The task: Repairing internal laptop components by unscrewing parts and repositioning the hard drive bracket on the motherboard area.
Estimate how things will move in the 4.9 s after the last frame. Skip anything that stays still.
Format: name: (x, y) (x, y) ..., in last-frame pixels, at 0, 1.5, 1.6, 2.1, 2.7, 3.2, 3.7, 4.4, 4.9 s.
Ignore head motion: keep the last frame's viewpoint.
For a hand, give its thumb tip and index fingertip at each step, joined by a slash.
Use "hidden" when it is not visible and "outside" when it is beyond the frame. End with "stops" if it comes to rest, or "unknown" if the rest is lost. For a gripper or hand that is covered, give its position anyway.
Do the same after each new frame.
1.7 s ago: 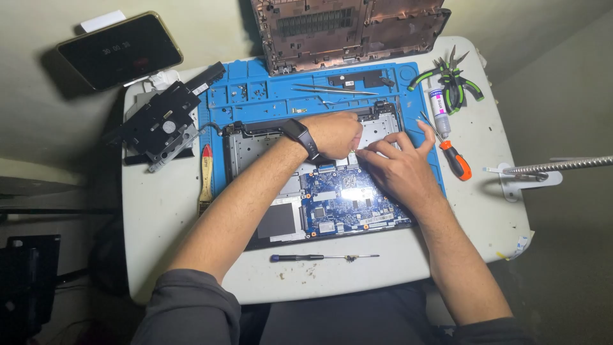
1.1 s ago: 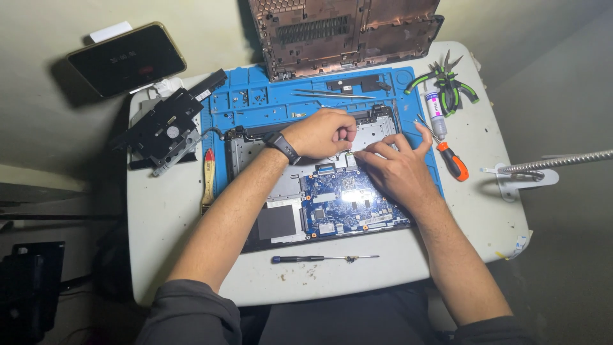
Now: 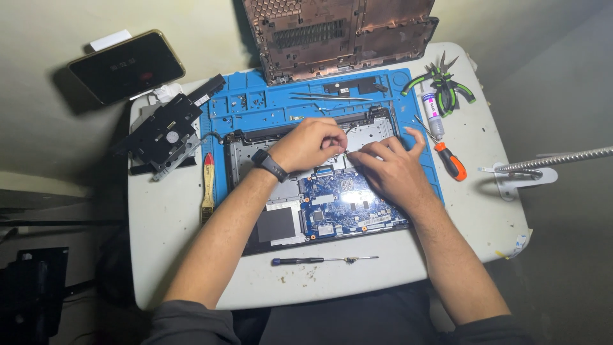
thin black antenna wire: (343, 151) hidden hidden (341, 150) (339, 151) (329, 158) (337, 154) (340, 153) (334, 159)
left hand: (340, 147)/(344, 146) (346, 150)/(341, 152) (345, 150)/(339, 152) (346, 151)/(343, 147) (345, 151)/(346, 149) (321, 149)/(326, 148) (335, 157)/(337, 154) (345, 147)/(345, 147) (327, 157)/(326, 155)

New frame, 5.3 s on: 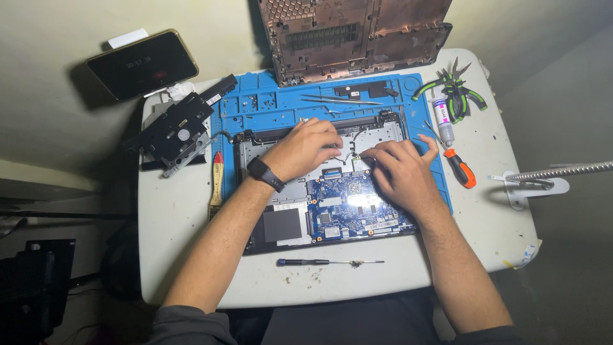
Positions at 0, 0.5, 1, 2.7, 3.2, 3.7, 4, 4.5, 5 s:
precision screwdriver with blue cap: (324, 263) (324, 263) (323, 264) hidden hidden hidden (265, 139) (264, 126) (239, 148)
thin black antenna wire: (342, 158) (329, 150) stops
left hand: (340, 150)/(338, 149) (289, 152)/(292, 142) (309, 265)/(301, 248) (233, 195)/(242, 176) unknown
right hand: (378, 164)/(366, 157) (374, 161)/(367, 152) (395, 152)/(401, 170) (425, 144)/(435, 169) unknown

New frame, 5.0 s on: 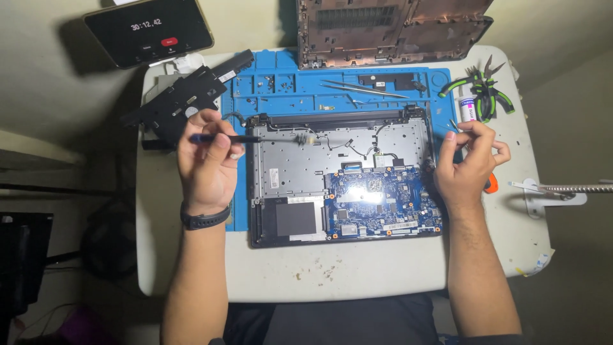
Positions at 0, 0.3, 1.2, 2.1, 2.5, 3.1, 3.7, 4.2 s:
precision screwdriver with blue cap: (257, 140) (249, 151) (301, 161) (311, 174) (312, 176) (285, 162) (290, 165) (291, 162)
left hand: (222, 134)/(220, 118) (215, 129)/(226, 136) (276, 155)/(276, 153) (305, 172)/(311, 174) (304, 175)/(310, 179) (252, 165)/(255, 162) (257, 167)/(259, 165) (263, 165)/(261, 162)
right hand: (454, 132)/(460, 127) (439, 141)/(446, 136) (356, 170)/(358, 162) (351, 168)/(351, 165) (363, 160)/(362, 159) (374, 155)/(370, 153) stops

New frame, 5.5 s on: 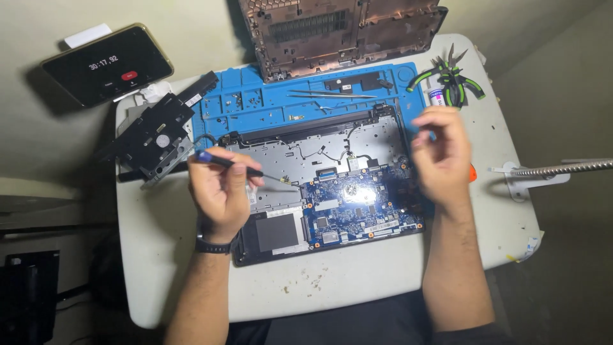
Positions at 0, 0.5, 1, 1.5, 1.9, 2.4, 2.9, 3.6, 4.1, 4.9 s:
precision screwdriver with blue cap: (252, 172) (293, 154) (294, 150) (295, 148) (303, 158) (324, 158) (325, 157) (317, 158) stops
left hand: (234, 164)/(232, 157) (300, 147)/(293, 143) (302, 147)/(295, 143) (305, 150)/(297, 143) (312, 165)/(307, 154) (310, 167)/(319, 168) (312, 167)/(315, 166) (313, 170)/(315, 165) (308, 172)/(317, 167) (307, 167)/(312, 173)
right hand: (412, 135)/(414, 127) (345, 195)/(315, 178) (341, 196)/(313, 177) (341, 196)/(314, 176) (339, 183)/(320, 166) (314, 171)/(303, 136) (295, 166)/(324, 156) (296, 174)/(315, 156) (307, 171)/(311, 155) (302, 170)/(306, 146)

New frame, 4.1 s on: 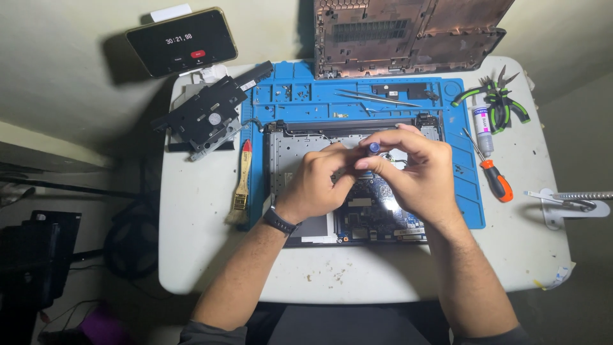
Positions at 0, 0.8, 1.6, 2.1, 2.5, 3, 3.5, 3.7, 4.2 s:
precision screwdriver with blue cap: (372, 151) (372, 150) (326, 143) (330, 149) (334, 156) (324, 153) (319, 152) (320, 153) (314, 141)
left hand: (358, 162)/(367, 159) (360, 157)/(364, 163) (328, 141)/(320, 133) (343, 148)/(332, 145) (353, 156)/(343, 154) (339, 152)/(332, 152) (319, 148)/(311, 148) (322, 150)/(312, 149) (315, 139)/(306, 135)
right hand: (359, 161)/(366, 146) (355, 159)/(363, 136) (381, 161)/(381, 158) (380, 161)/(380, 159) (382, 167)/(378, 161) (397, 158)/(394, 162) (405, 153)/(404, 159) (405, 152)/(404, 158) (454, 141)/(452, 141)

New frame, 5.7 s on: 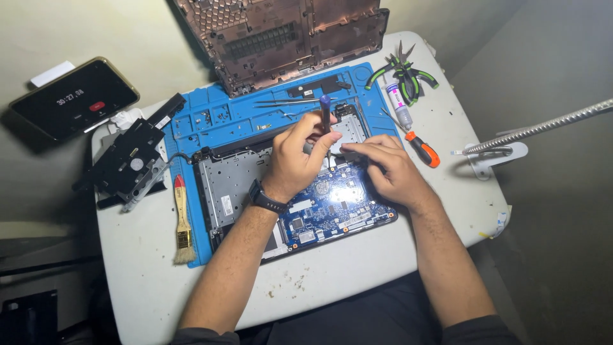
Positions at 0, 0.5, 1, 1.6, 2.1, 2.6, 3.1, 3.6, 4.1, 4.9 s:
precision screwdriver with blue cap: (326, 123) (325, 122) (336, 127) (342, 124) (343, 128) (345, 133) (300, 125) (238, 168) (241, 170) (250, 178)
left hand: (337, 133)/(333, 123) (336, 134)/(332, 125) (341, 141)/(343, 138) (341, 154)/(338, 140) (331, 140)/(335, 151) (343, 146)/(343, 150) (315, 131)/(312, 133) (234, 161)/(235, 167) (240, 163)/(239, 167) (258, 168)/(254, 176)
right hand: (374, 164)/(347, 148) (391, 151)/(366, 138) (395, 144)/(374, 130) (330, 133)/(337, 118) (336, 134)/(329, 115) (330, 145)/(333, 129) (346, 125)/(344, 102) (300, 169)/(296, 166) (302, 168)/(301, 165) (297, 169)/(294, 166)

